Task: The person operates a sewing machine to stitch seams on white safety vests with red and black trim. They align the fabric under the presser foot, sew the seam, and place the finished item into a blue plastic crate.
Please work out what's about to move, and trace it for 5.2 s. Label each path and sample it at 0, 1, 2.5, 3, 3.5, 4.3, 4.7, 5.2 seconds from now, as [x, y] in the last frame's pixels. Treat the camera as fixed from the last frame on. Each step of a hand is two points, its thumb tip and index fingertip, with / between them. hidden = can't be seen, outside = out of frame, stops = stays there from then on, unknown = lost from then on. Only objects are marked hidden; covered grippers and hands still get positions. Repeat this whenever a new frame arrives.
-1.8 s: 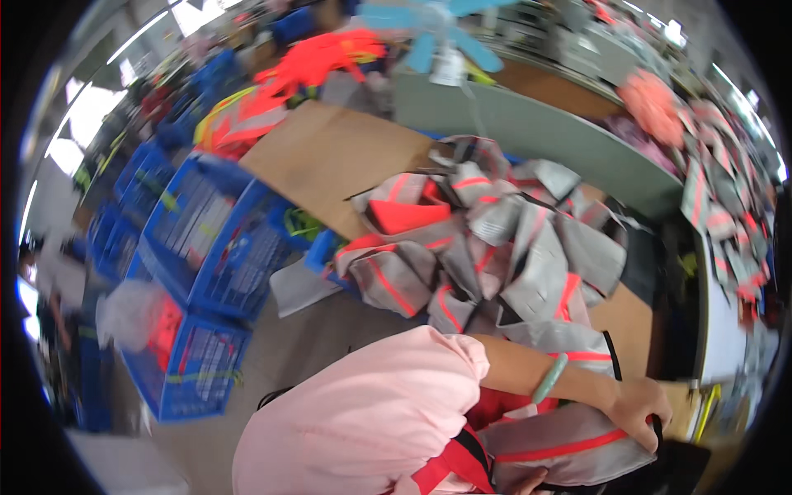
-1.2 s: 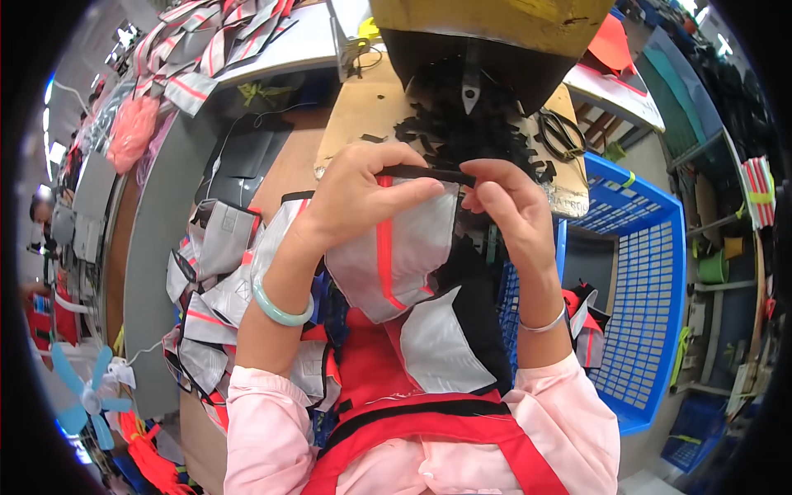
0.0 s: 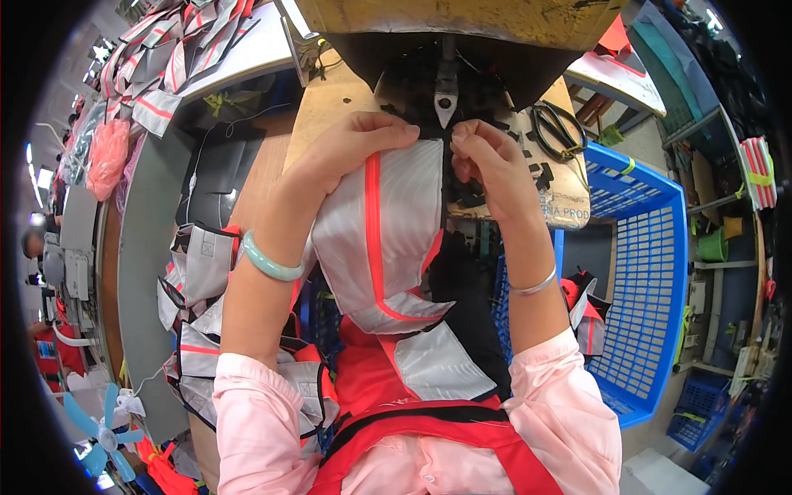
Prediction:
gray vest panel with red stripe and black trim: [381, 241] [381, 242] [460, 260] [451, 241] [456, 230] [507, 316] [661, 314] [585, 325]
gray vest panel with red stripe and black lettered patch: hidden hidden [349, 276] [355, 226] [351, 225] [295, 322] [330, 332] [383, 319]
left hand: [414, 133]/[417, 138] [406, 146]/[413, 153] [406, 183]/[411, 183] [402, 123]/[404, 131] [402, 108]/[407, 117] [244, 232]/[262, 230] [303, 262]/[310, 254] [421, 253]/[419, 229]
right hand: [458, 137]/[455, 143] [482, 145]/[481, 138] [475, 202]/[476, 193] [460, 149]/[461, 151] [460, 137]/[459, 138] [698, 326]/[696, 312] unknown

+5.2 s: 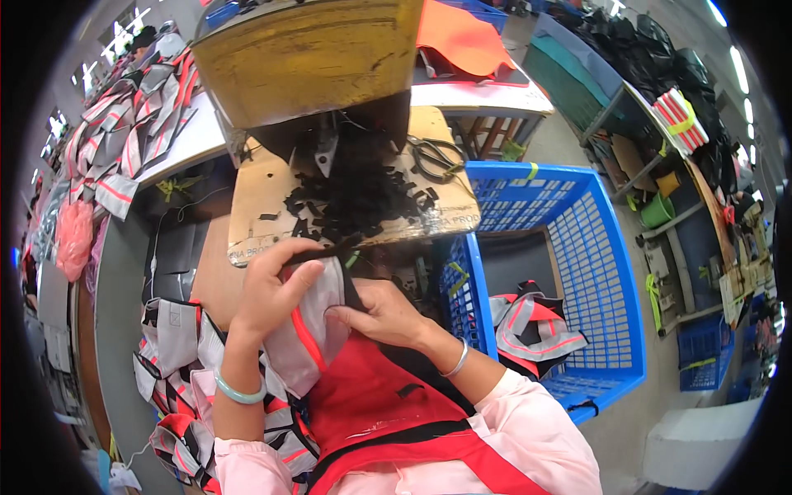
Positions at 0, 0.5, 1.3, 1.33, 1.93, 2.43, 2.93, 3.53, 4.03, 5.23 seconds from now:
gray vest panel with red stripe and black lettered patch: [309, 324] [302, 286] [300, 264] [300, 264] [301, 261] [348, 311] [367, 349] [367, 308] [352, 276] [327, 313]
left hand: [324, 266]/[320, 251] [323, 217]/[324, 211] [317, 190]/[321, 189] [317, 190]/[321, 189] [313, 184]/[319, 184] [314, 285]/[317, 280] [340, 297]/[341, 285] [319, 238]/[321, 231] [313, 191]/[317, 193] [325, 229]/[326, 222]
right hand: [337, 314]/[332, 303] [356, 202]/[355, 194] [349, 180]/[346, 185] [349, 180]/[346, 185] [356, 168]/[349, 172] [377, 290]/[360, 279] [350, 310]/[358, 286] [355, 231]/[358, 223] [346, 194]/[346, 194] [352, 217]/[350, 213]

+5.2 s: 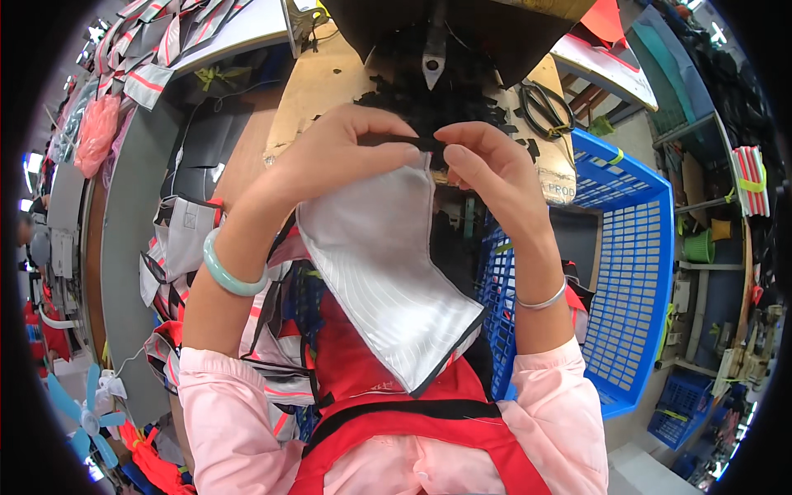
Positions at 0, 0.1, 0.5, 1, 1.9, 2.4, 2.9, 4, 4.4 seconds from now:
gray vest panel with red stripe and black lettered patch: [384, 266] [384, 266] [385, 242] [388, 230] [404, 259] [450, 316] [471, 330] [447, 227] [441, 218]
gray vest panel with red stripe and stitched flap: hidden hidden hidden hidden hidden [261, 306] [287, 302] [348, 176] [345, 166]
left hand: [411, 157]/[410, 146] [417, 152]/[415, 140] [414, 123]/[407, 112] [410, 104]/[408, 99] [413, 144]/[416, 132] [390, 284]/[390, 278] [393, 275]/[416, 247] [385, 96]/[386, 90] [375, 89]/[381, 79]
right hand: [452, 150]/[445, 143] [449, 144]/[444, 138] [445, 114]/[444, 120] [446, 98]/[438, 105] [448, 149]/[443, 133] [489, 271]/[503, 233] [450, 269]/[452, 251] [451, 105]/[447, 111] [457, 93]/[452, 97]

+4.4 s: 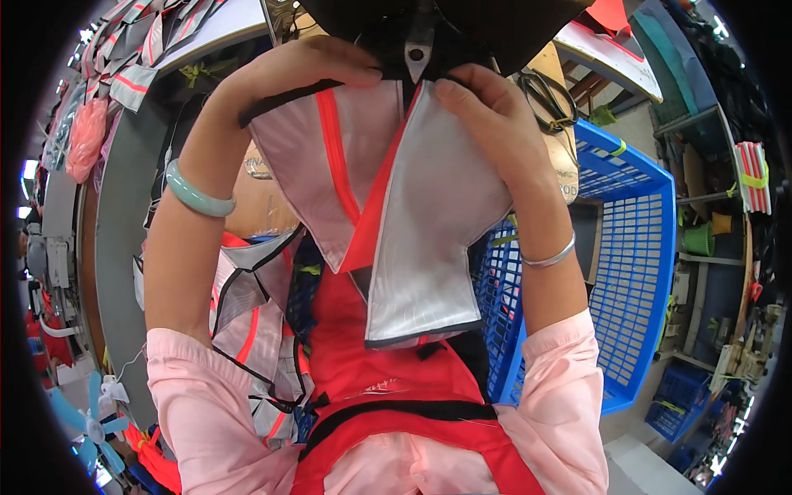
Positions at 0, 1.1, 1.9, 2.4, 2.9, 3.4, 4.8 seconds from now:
gray vest panel with red stripe and black lettered patch: [433, 217] [429, 350] stops
gray vest panel with red stripe and stitched flap: [328, 167] [363, 262] [356, 208] [364, 196] [372, 192] [403, 247] [434, 211]
left hand: [357, 84]/[364, 71] [387, 161]/[381, 147] [397, 112]/[394, 101] [393, 95]/[396, 88] [386, 81]/[392, 79] [368, 206]/[375, 179] [401, 120]/[400, 121]
right hand: [447, 86]/[442, 89] [412, 228]/[403, 211] [432, 102]/[430, 109] [433, 89]/[428, 95] [448, 80]/[438, 82] [440, 232]/[426, 214] [457, 136]/[459, 134]

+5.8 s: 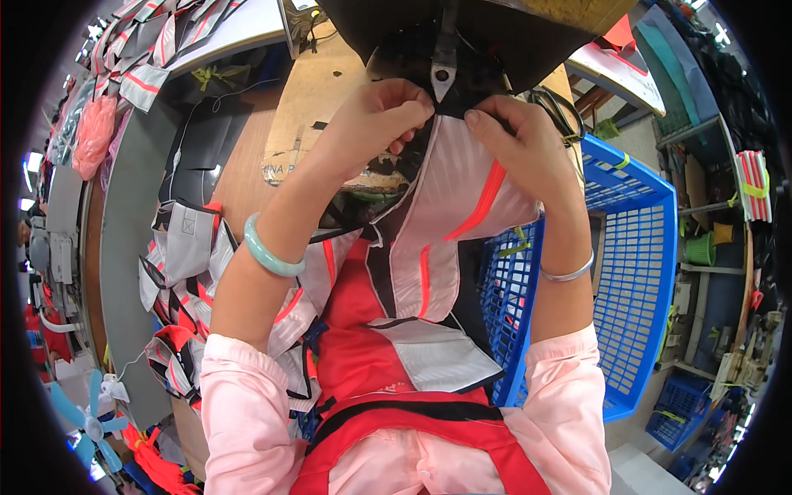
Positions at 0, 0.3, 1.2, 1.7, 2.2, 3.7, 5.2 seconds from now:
gray vest panel with red stripe and stitched flap: [455, 198] [455, 200] [448, 201] [458, 262] [519, 309] [381, 277] [457, 326]
gray vest panel with red stripe and red end: hidden hidden hidden hidden hidden [290, 328] [340, 343]
left hand: [428, 109]/[428, 113] [433, 105]/[431, 107] [324, 165]/[326, 164] [361, 246]/[365, 222] [414, 289]/[413, 279] [413, 146]/[404, 126] [395, 279]/[395, 273]
right hand: [475, 119]/[479, 121] [480, 112]/[481, 116] [480, 115]/[481, 114] [519, 223]/[514, 215] [688, 331]/[681, 316] [459, 139]/[459, 138] [528, 281]/[539, 247]

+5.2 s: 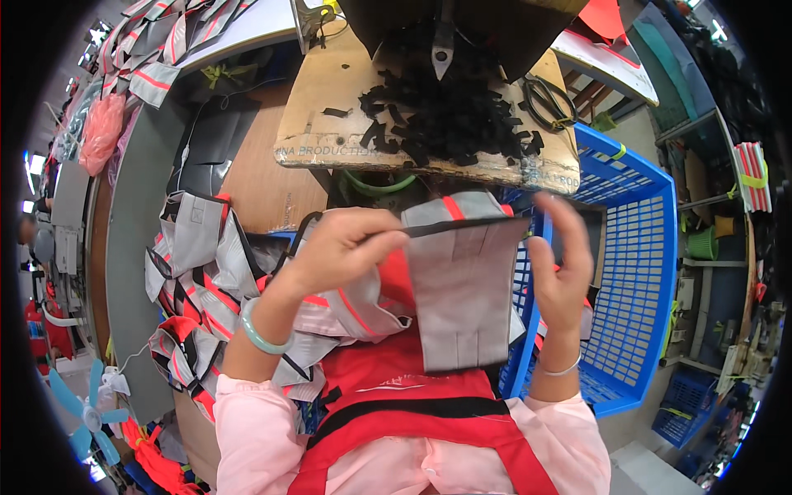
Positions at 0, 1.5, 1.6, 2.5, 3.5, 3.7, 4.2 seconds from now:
gray vest panel with red stripe and stitched flap: [460, 291] [490, 216] [536, 290] hidden hidden hidden hidden
gray vest panel with red stripe and red end: [346, 309] [343, 186] [366, 232] [381, 232] [386, 190] [389, 186] [376, 262]
left hand: [400, 244]/[399, 241] [373, 59]/[378, 62] [373, 137]/[375, 137] [422, 138]/[416, 127] [424, 88]/[423, 82] [425, 83]/[423, 79] [476, 201]/[474, 187]
right hand: [526, 243]/[535, 209] [511, 91]/[513, 96] [603, 224]/[602, 223] [462, 134]/[461, 123] [461, 79]/[452, 79] [470, 78]/[457, 78] [378, 233]/[370, 217]

